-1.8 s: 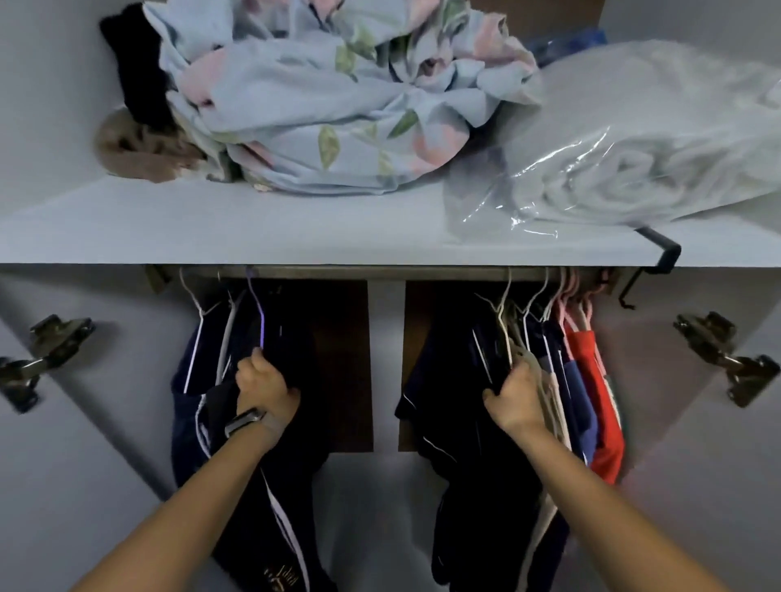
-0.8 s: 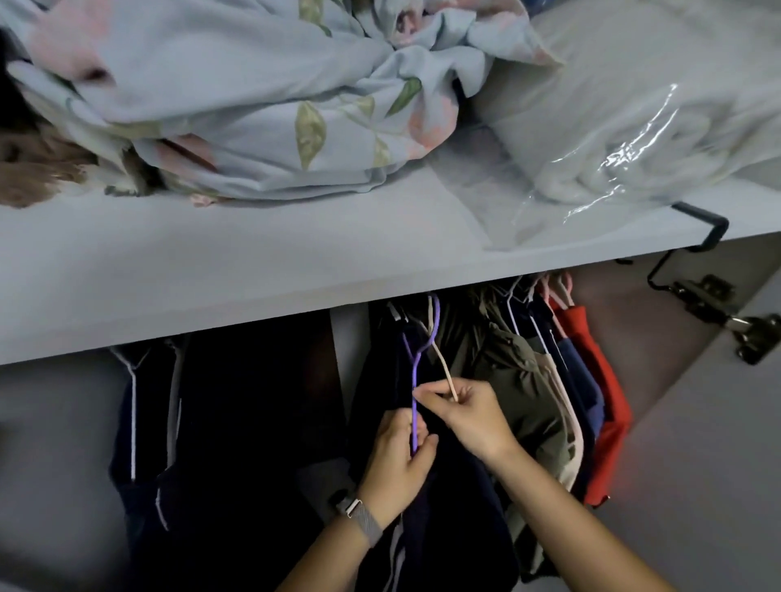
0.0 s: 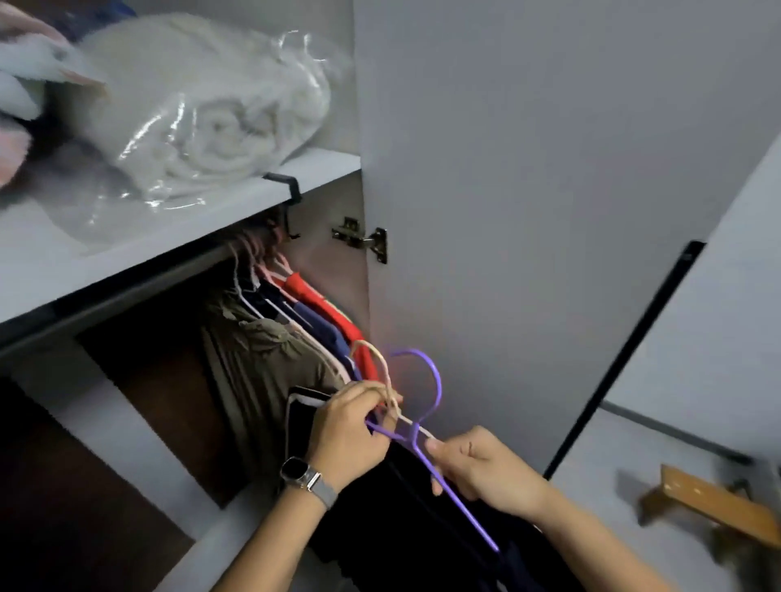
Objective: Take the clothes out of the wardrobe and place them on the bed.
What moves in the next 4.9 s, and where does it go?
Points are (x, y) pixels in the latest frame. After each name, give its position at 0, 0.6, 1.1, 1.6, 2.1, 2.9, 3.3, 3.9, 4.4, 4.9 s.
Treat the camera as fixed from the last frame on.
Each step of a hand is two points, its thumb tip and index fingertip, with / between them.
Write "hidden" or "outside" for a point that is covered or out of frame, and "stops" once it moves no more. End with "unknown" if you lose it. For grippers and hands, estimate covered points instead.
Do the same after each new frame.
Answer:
navy striped pants on purple hanger: (409, 531) outside outside outside outside outside stops
navy jacket on beige hanger: (311, 421) outside outside hidden hidden hidden hidden hidden hidden hidden
olive shirt on white hanger: (262, 378) (262, 378) (262, 378) (262, 378) (262, 378) (262, 378) (262, 378) (262, 378) (262, 378) (281, 427)
left hand: (393, 413)/(399, 410) outside outside unknown
right hand: (423, 437)/(439, 492) outside unknown

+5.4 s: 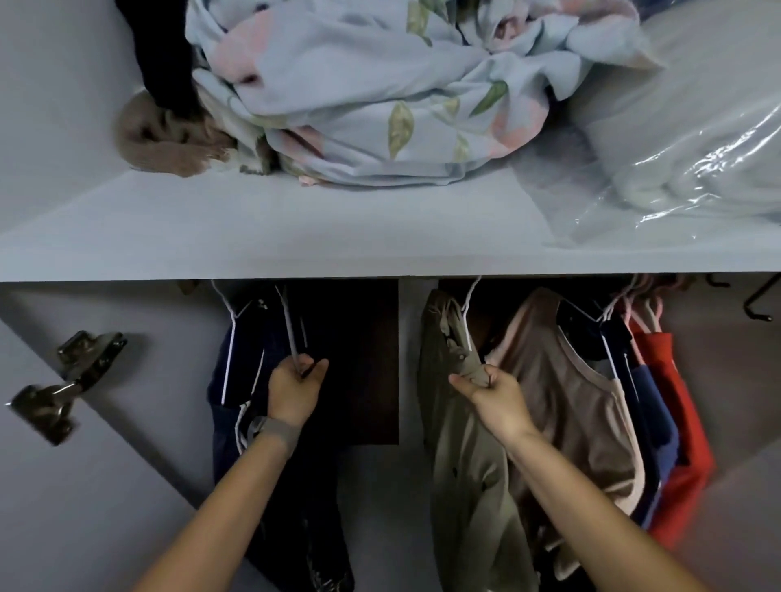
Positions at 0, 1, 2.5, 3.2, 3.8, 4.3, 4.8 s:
black sweatshirt with yellow print: (305, 464) (490, 475) outside hidden hidden hidden hidden
olive shirt on white hanger: (470, 464) outside hidden hidden hidden hidden hidden
left hand: (324, 362)/(315, 371) (544, 522)/(554, 502) outside unknown
right hand: (449, 376)/(451, 375) (513, 498)/(528, 502) unknown

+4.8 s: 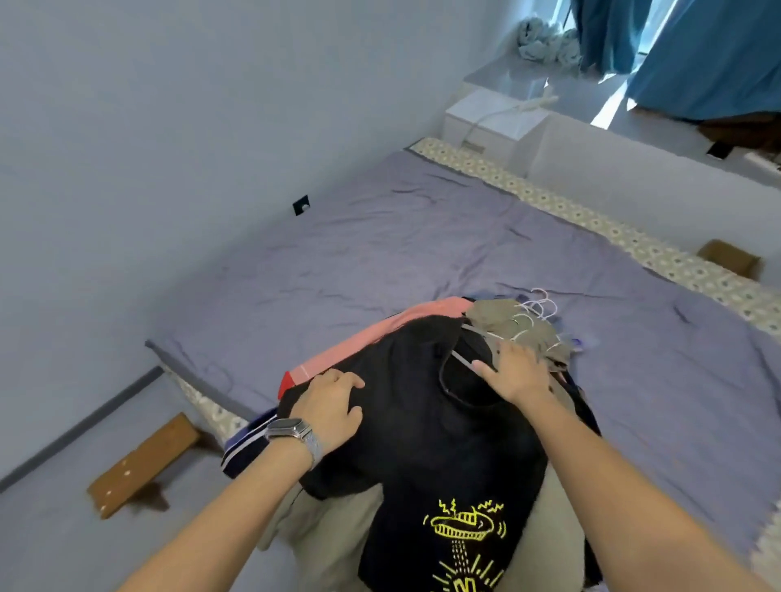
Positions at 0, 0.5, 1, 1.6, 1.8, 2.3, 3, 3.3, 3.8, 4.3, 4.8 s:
black sweatshirt with yellow print: (433, 452) (473, 395) stops
olive shirt on white hanger: (336, 537) (334, 553) stops
left hand: (358, 402)/(362, 380) (102, 560)/(90, 500) unknown
right hand: (476, 360)/(501, 343) (224, 479)/(227, 438) unknown

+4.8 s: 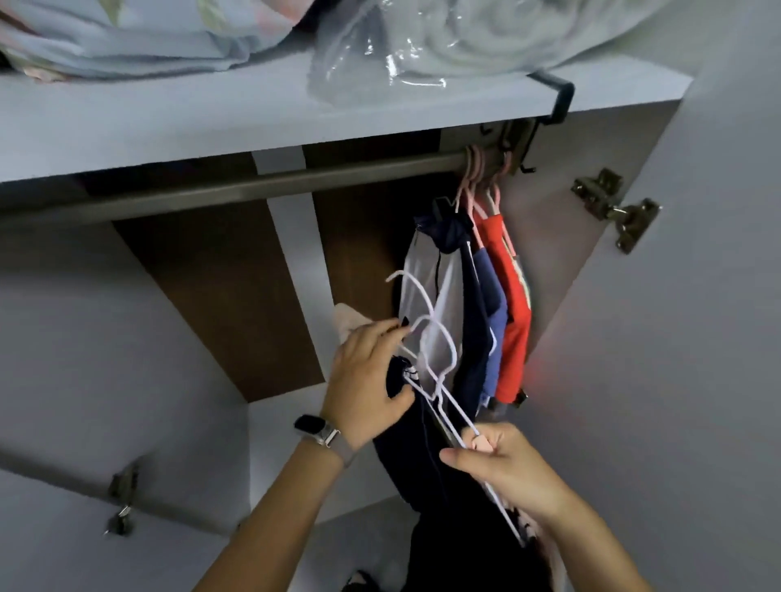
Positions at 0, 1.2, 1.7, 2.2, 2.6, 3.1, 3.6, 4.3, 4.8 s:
navy striped pants on white hanger: (439, 476) outside outside hidden hidden hidden hidden hidden hidden
pale pink top on white hanger: (543, 543) (586, 488) outside hidden hidden hidden hidden hidden hidden
left hand: (412, 381)/(407, 329) outside outside unknown
right hand: (437, 455)/(480, 466) outside unknown

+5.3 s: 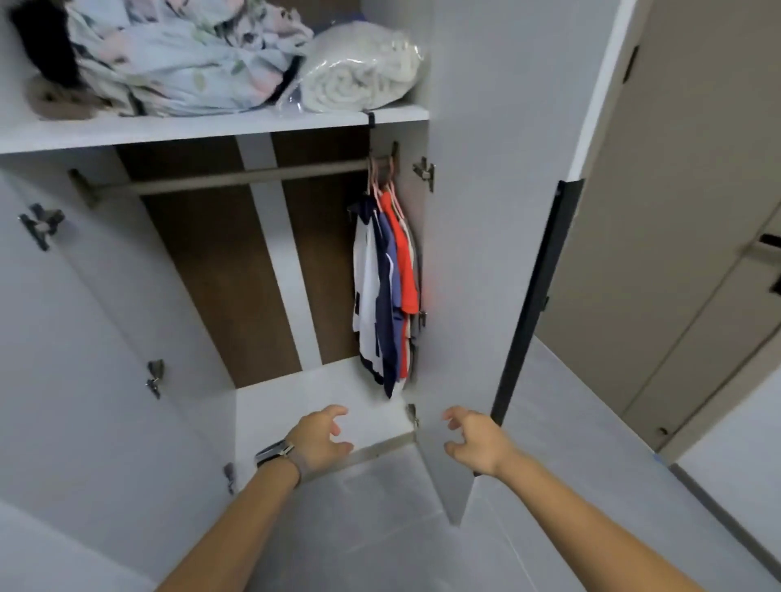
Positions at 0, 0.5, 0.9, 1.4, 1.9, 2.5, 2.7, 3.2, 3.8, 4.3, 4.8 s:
white and navy zip jacket: (372, 293) (372, 293) (382, 306) (376, 317) (335, 336) (324, 329) (332, 329) (332, 333) (326, 326) (351, 355) (374, 379)
blue shirt on pink hanger: (394, 275) (394, 275) (394, 275) (359, 268) (325, 261) (358, 248) (359, 241) (360, 269) (329, 284) (293, 211) (306, 223)
left hand: (354, 444)/(347, 411) (345, 325)/(340, 311) (322, 279)/(319, 271) (301, 253)/(306, 249) (321, 230)/(320, 228) (309, 212)/(308, 214) (312, 209)/(319, 218) (321, 238)/(331, 249) (302, 310)/(307, 317) (317, 199)/(321, 203) (350, 224)/(355, 211)
right hand: (447, 446)/(443, 418) (380, 315)/(375, 305) (372, 229)/(378, 216) (352, 220)/(361, 221) (320, 217)/(324, 216) (353, 209)/(351, 203) (348, 196)/(349, 201) (328, 237)/(324, 233) (301, 251)/(303, 253) (318, 253)/(329, 249) (351, 256)/(365, 271)

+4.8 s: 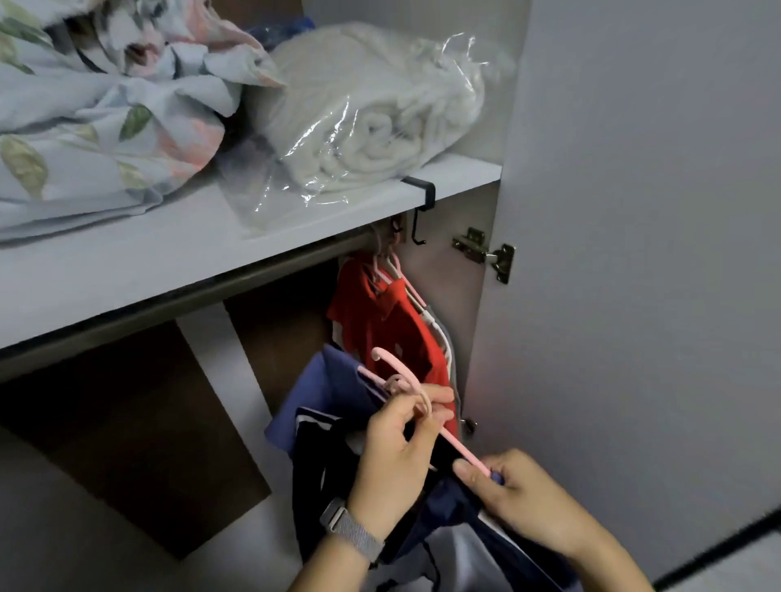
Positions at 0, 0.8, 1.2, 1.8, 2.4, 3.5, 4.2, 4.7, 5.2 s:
white and navy zip jacket: (433, 549) outside hidden hidden hidden hidden hidden hidden hidden
blue shirt on pink hanger: (317, 391) outside hidden hidden hidden hidden hidden hidden hidden

